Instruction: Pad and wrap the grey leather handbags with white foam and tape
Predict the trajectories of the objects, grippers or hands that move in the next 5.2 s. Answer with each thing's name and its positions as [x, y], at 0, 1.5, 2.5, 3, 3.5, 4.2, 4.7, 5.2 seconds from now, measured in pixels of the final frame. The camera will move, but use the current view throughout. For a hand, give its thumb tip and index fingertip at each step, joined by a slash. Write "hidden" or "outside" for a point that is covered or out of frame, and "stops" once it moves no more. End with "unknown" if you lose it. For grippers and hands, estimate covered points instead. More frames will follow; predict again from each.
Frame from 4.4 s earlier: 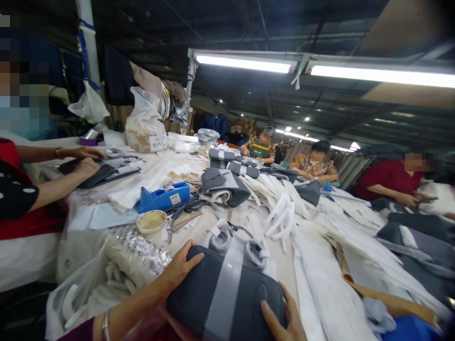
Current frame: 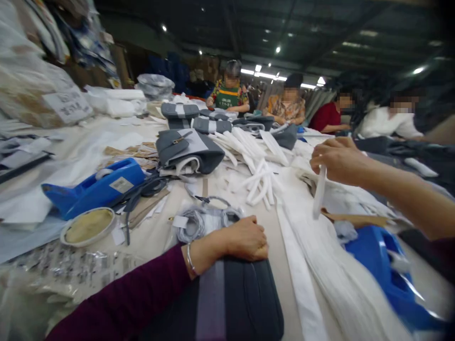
grey leather handbag with wrapped straps: [217, 298] [222, 289] [219, 290] [221, 292] [221, 296] [213, 298] [196, 313] [165, 340]
white foam padding sheet: hidden [326, 292] [289, 294] [283, 285] hidden hidden hidden hidden
left hand: [265, 254]/[254, 253] [275, 244]/[264, 253] [272, 244]/[268, 249] [275, 249]/[268, 255] [274, 252]/[269, 253] [275, 259]/[261, 258] unknown

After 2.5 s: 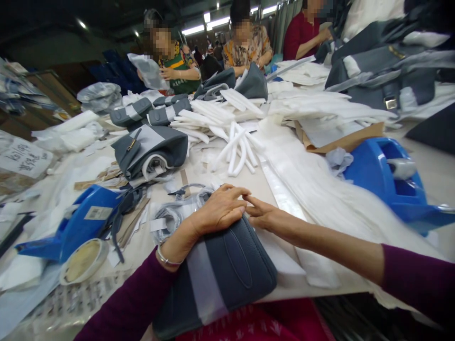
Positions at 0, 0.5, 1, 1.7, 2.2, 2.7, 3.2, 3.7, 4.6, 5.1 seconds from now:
grey leather handbag with wrapped straps: [213, 270] [216, 271] [215, 274] [212, 278] [186, 302] outside [136, 338] [145, 313] [149, 296] [155, 298]
white foam padding sheet: [276, 250] [267, 244] hidden hidden hidden hidden hidden hidden hidden hidden
left hand: [245, 209]/[248, 215] [247, 214]/[248, 221] [249, 217]/[248, 219] [260, 221]/[248, 224] unknown
right hand: [253, 224]/[238, 203] [274, 249]/[271, 246] [250, 230]/[257, 231] [236, 243]/[247, 213] [209, 256]/[194, 206] [97, 262]/[101, 258] [146, 271]/[170, 262] [142, 265]/[166, 259] [154, 269]/[174, 258] [161, 266]/[170, 261]

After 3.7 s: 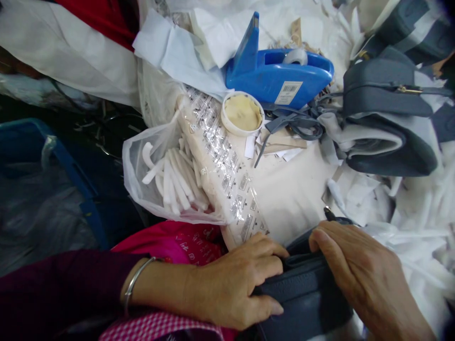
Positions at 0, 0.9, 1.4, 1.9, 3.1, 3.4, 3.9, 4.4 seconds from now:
grey leather handbag with wrapped straps: [306, 303] [323, 299] [326, 311] [329, 324] [339, 333] outside outside outside
white foam padding sheet: hidden hidden outside hidden [281, 245] [291, 262] [253, 254] [259, 270]
right hand: [318, 241]/[319, 258] [281, 224]/[286, 232] [279, 224]/[278, 225] [281, 226]/[283, 225] [364, 280]/[360, 310] [352, 271]/[355, 301] [299, 227]/[307, 254] [295, 235]/[308, 256]

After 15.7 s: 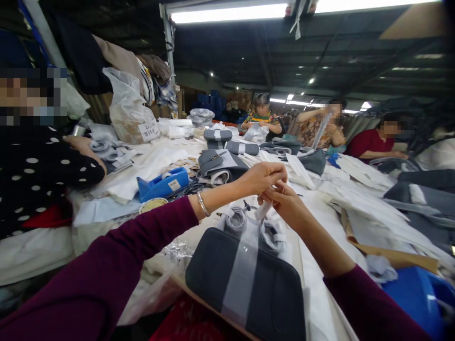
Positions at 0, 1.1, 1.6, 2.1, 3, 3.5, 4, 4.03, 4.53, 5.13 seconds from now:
brown and white paper hang tag: [264, 208] [270, 216] [285, 215] [270, 210] [270, 210] [266, 212] [266, 210] [267, 208] [287, 204] hidden
right hand: [266, 192]/[263, 185] [269, 217]/[266, 219] [274, 201]/[269, 208] [272, 210]/[271, 210] [271, 214]/[271, 214] [270, 213]/[269, 213] [269, 214]/[272, 213] [269, 214]/[271, 213] [278, 214]/[277, 213] [303, 240]/[304, 244]

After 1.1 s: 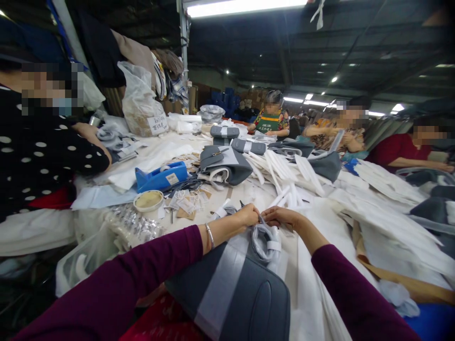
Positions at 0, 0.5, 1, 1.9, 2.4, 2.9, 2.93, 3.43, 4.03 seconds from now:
brown and white paper hang tag: [266, 221] [282, 222] [265, 215] [265, 215] [261, 216] [262, 214] [263, 212] [285, 210] hidden
right hand: [264, 222]/[261, 224] [271, 205]/[266, 212] [268, 215]/[268, 214] [266, 219]/[267, 219] [265, 218]/[265, 218] [263, 219]/[267, 218] [263, 219]/[267, 218] [273, 221]/[273, 219] [298, 253]/[300, 257]

